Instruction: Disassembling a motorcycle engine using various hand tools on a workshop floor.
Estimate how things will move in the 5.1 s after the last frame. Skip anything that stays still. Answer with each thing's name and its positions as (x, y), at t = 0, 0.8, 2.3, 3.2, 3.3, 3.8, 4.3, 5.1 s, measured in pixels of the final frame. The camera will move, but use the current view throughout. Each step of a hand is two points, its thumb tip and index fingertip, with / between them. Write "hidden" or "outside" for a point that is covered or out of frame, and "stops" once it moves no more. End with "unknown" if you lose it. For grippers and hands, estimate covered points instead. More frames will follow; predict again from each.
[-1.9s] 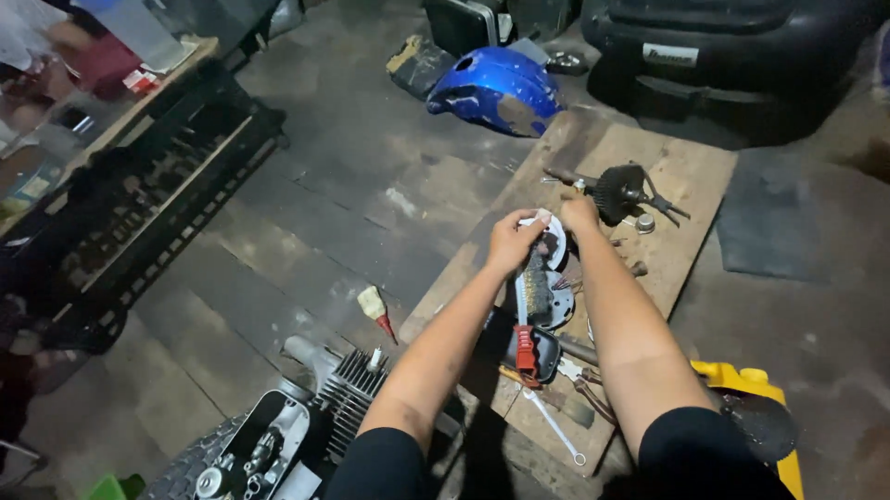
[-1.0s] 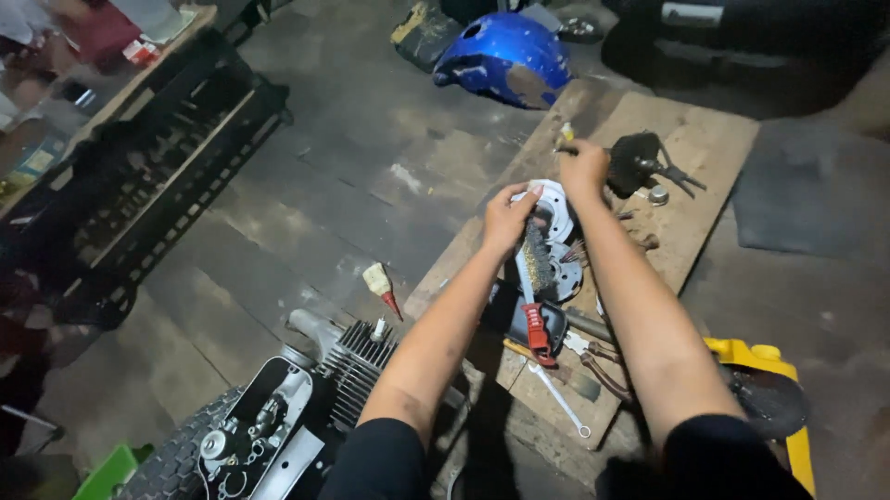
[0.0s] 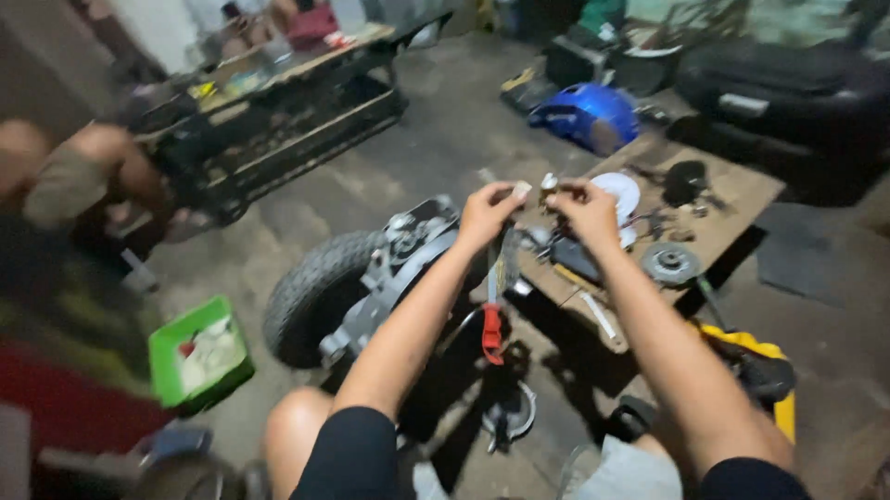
wire brush with red handle: (494, 292) (448, 353) (446, 356) (447, 354) (449, 355) (453, 355) (443, 358) (453, 342)
small yellow glue tube: (548, 190) (485, 254) (477, 267) (470, 265) (472, 262) (473, 263) (474, 278) (554, 319)
left hand: (526, 196)/(518, 189) (458, 249)/(451, 238) (461, 260)/(452, 245) (458, 255)/(451, 251) (457, 253)/(450, 251) (455, 253)/(450, 253) (458, 267)/(452, 260) (409, 243)/(412, 237)
right hand: (553, 199)/(564, 188) (491, 256)/(492, 241) (485, 273)/(487, 250) (480, 262)/(479, 274) (474, 279)/(490, 240) (481, 275)/(487, 253) (497, 286)/(490, 280) (557, 332)/(568, 331)

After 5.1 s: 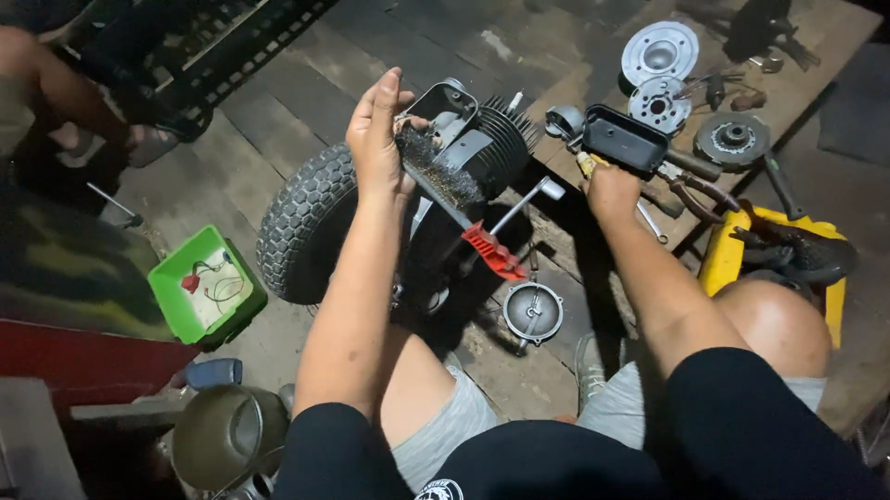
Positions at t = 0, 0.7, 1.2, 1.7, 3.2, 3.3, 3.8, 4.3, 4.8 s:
wire brush with red handle: (462, 217) (487, 158) (514, 129) (519, 158) (491, 225) (482, 224) (451, 257) (450, 240) (430, 272)
left hand: (387, 86)/(394, 74) (378, 100)/(386, 89) (412, 139)/(397, 87) (448, 168)/(431, 126) (448, 162)/(430, 118) (450, 165)/(433, 117) (450, 169)/(431, 128) stops
right hand: (589, 180)/(603, 178) (510, 172)/(522, 153) (530, 148)/(529, 142) (523, 173)/(528, 187) (491, 230)/(480, 252) (481, 227)/(468, 251) (440, 262)/(433, 280) (445, 247)/(429, 275) (431, 273)/(418, 294)

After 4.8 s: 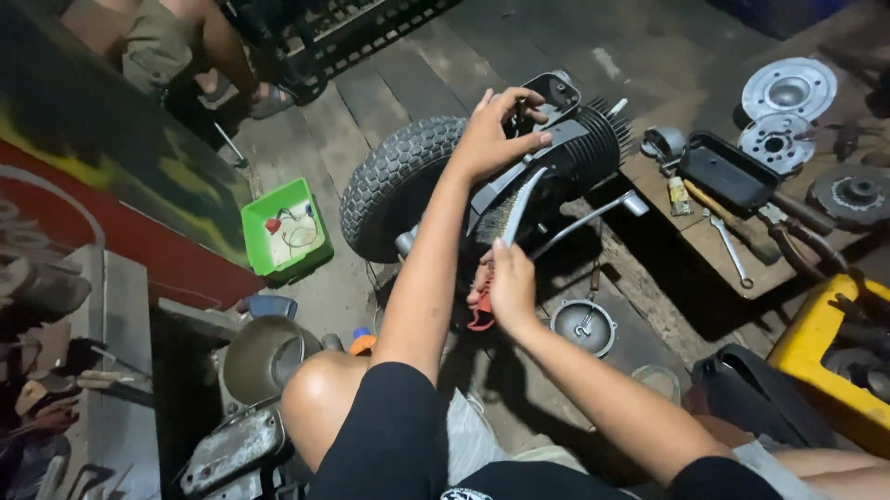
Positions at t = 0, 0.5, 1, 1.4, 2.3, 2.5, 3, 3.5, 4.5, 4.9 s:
wire brush with red handle: (503, 242) (528, 221) (528, 218) (532, 217) (527, 228) (505, 245) (533, 228) (506, 258) (501, 265) (513, 272)
right hand: (504, 242)/(486, 261) (522, 222)/(504, 242) (523, 222)/(507, 241) (530, 218)/(509, 237) (527, 227)/(510, 247) (504, 248)/(488, 270) (531, 231)/(514, 252) (506, 260)/(494, 283) (500, 272)/(493, 293) (518, 284)/(519, 290)

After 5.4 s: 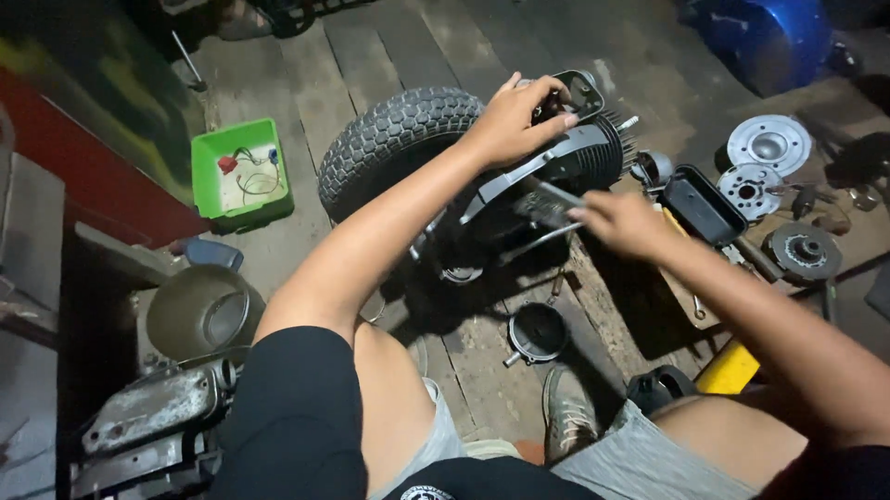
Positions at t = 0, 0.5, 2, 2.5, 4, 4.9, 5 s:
wire brush with red handle: (573, 207) (670, 163) (640, 161) (623, 139) (633, 182) (618, 206) (617, 210)
right hand: (578, 214)/(588, 223) (658, 175)/(679, 170) (640, 168)/(650, 184) (623, 150)/(629, 161) (624, 196)/(625, 199) (610, 218)/(615, 222) (610, 220)/(613, 225)

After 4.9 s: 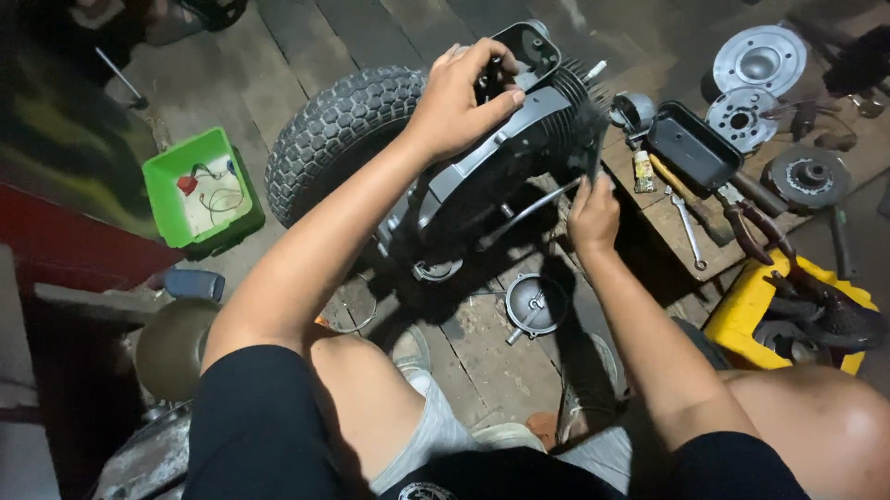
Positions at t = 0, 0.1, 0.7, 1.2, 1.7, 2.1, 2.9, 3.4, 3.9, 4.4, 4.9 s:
wire brush with red handle: (592, 167) (592, 171) (597, 137) (587, 171) (569, 179) (574, 169) (577, 178) (582, 179) (578, 169) (575, 162) (574, 183)
right hand: (585, 182)/(591, 184) (585, 184)/(590, 188) (586, 153)/(588, 152) (575, 179)/(572, 188) (561, 190)/(562, 191) (565, 178)/(568, 189) (569, 194)/(579, 206) (580, 198)/(593, 207) (575, 189)/(586, 199) (572, 178)/(582, 189) (570, 202)/(578, 206)

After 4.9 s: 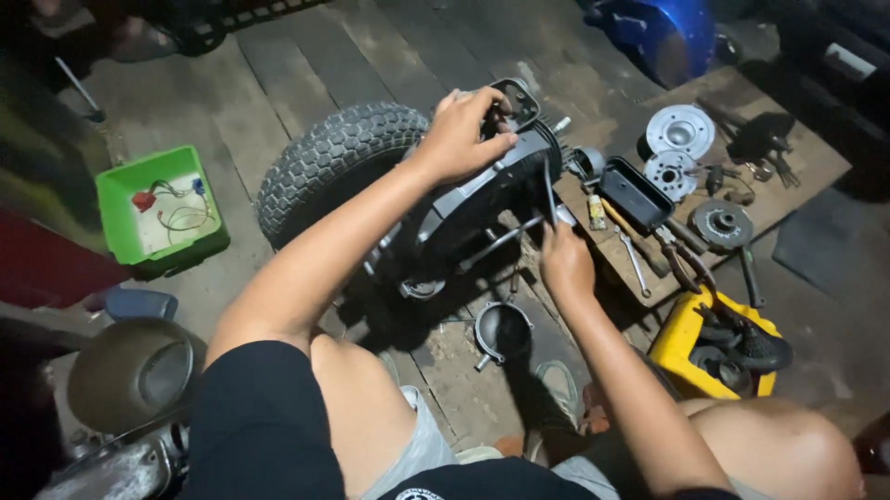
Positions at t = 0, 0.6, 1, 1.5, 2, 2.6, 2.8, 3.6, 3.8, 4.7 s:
wire brush with red handle: (551, 214) (550, 204) (552, 204) (554, 211) (552, 203) (552, 218) (551, 208) (549, 205) (547, 224) (574, 195)
right hand: (548, 230)/(554, 234) (549, 217)/(559, 229) (549, 215)/(557, 225) (549, 227)/(560, 236) (552, 218)/(562, 227) (547, 231)/(556, 241) (543, 220)/(553, 233) (539, 220)/(541, 230) (536, 232)/(541, 244) (571, 198)/(557, 217)

